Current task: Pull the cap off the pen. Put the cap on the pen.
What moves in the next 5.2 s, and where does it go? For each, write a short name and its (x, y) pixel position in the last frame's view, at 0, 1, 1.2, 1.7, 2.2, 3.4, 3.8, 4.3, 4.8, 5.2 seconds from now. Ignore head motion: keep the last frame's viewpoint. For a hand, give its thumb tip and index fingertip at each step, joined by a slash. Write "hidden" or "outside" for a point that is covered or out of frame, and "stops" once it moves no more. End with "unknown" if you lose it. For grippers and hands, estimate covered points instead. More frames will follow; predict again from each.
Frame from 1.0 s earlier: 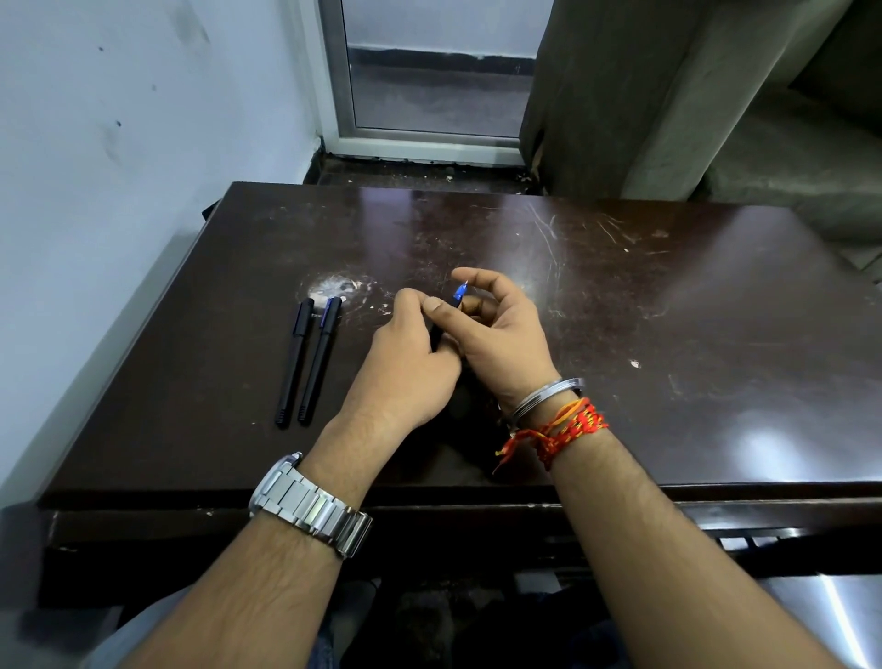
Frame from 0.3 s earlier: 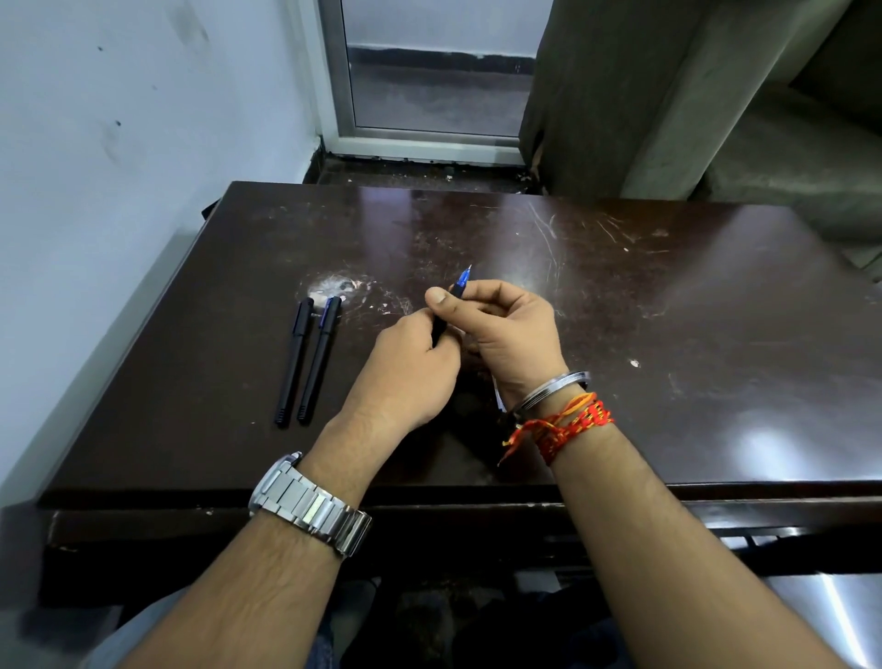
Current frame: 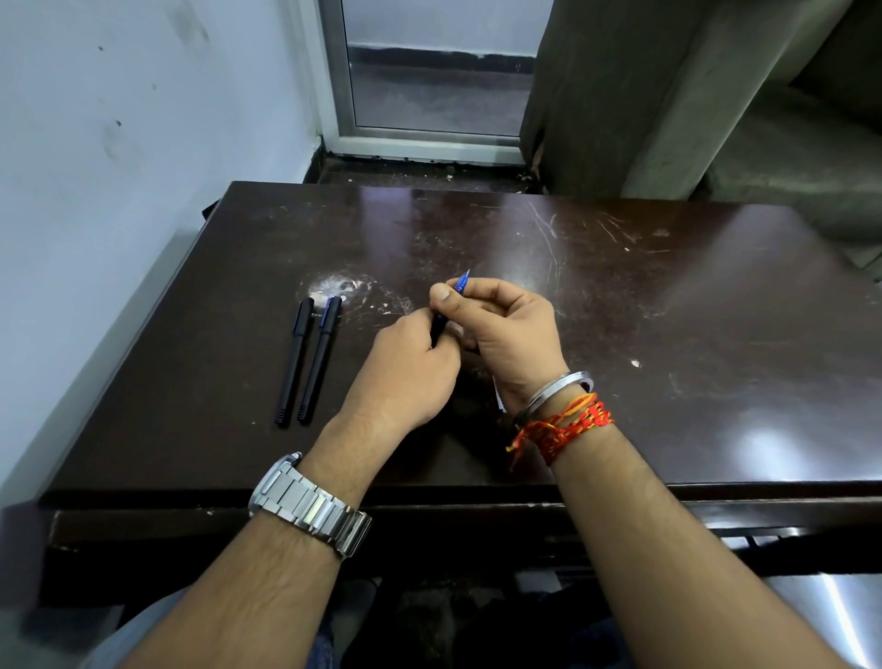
left hand: (450, 321)/(459, 329) (445, 322)/(456, 324) (446, 316)/(450, 330) (436, 324)/(455, 310) (441, 322)/(453, 323) (437, 319)/(450, 312) (431, 318)/(444, 324) (446, 309)/(447, 339) (446, 314)/(438, 335) (445, 316)/(442, 342)
right hand: (435, 295)/(443, 292) (427, 301)/(434, 299) (431, 302)/(430, 295) (426, 307)/(436, 302) (422, 307)/(428, 298) (423, 307)/(427, 291) (422, 307)/(421, 289) (437, 285)/(427, 283) (525, 319)/(522, 313) (523, 317)/(525, 321)

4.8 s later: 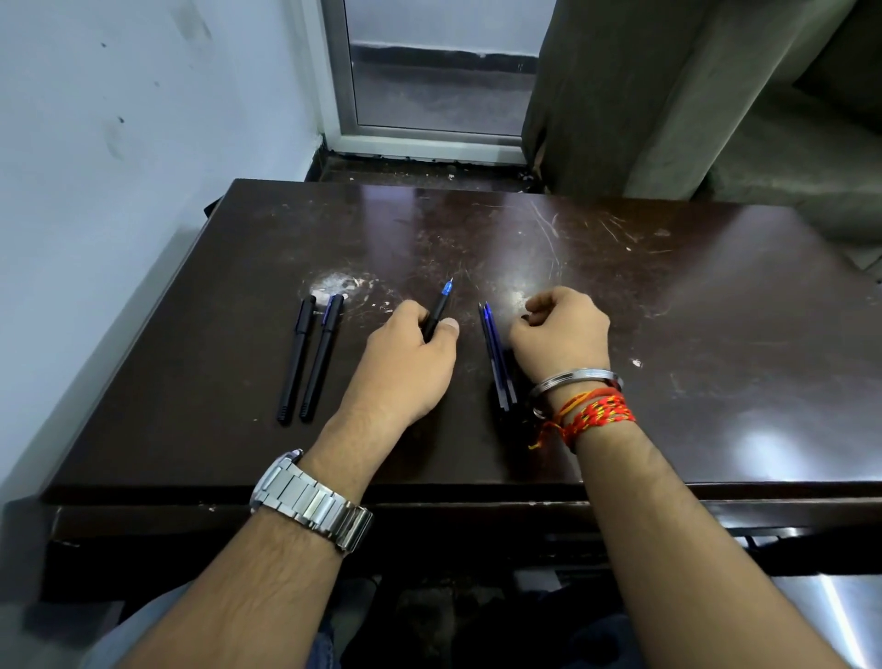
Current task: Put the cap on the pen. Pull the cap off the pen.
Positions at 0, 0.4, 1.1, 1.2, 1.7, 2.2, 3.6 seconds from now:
black pen with blue tip: (431, 326) (434, 325) (444, 330) (443, 329) (444, 326) (450, 321) (298, 326)
black pen cap with blue clip: hidden (525, 317) (490, 274) (490, 275) (479, 278) (469, 288) (311, 311)
left hand: (448, 313)/(440, 334) (446, 314)/(443, 340) (455, 324)/(452, 350) (454, 321)/(450, 348) (456, 320)/(454, 348) (452, 326)/(450, 307) (291, 339)/(287, 345)
right hand: (526, 319)/(523, 312) (525, 316)/(526, 321) (496, 277)/(504, 258) (495, 278)/(504, 258) (481, 282)/(489, 258) (447, 281)/(469, 278) (407, 313)/(428, 293)

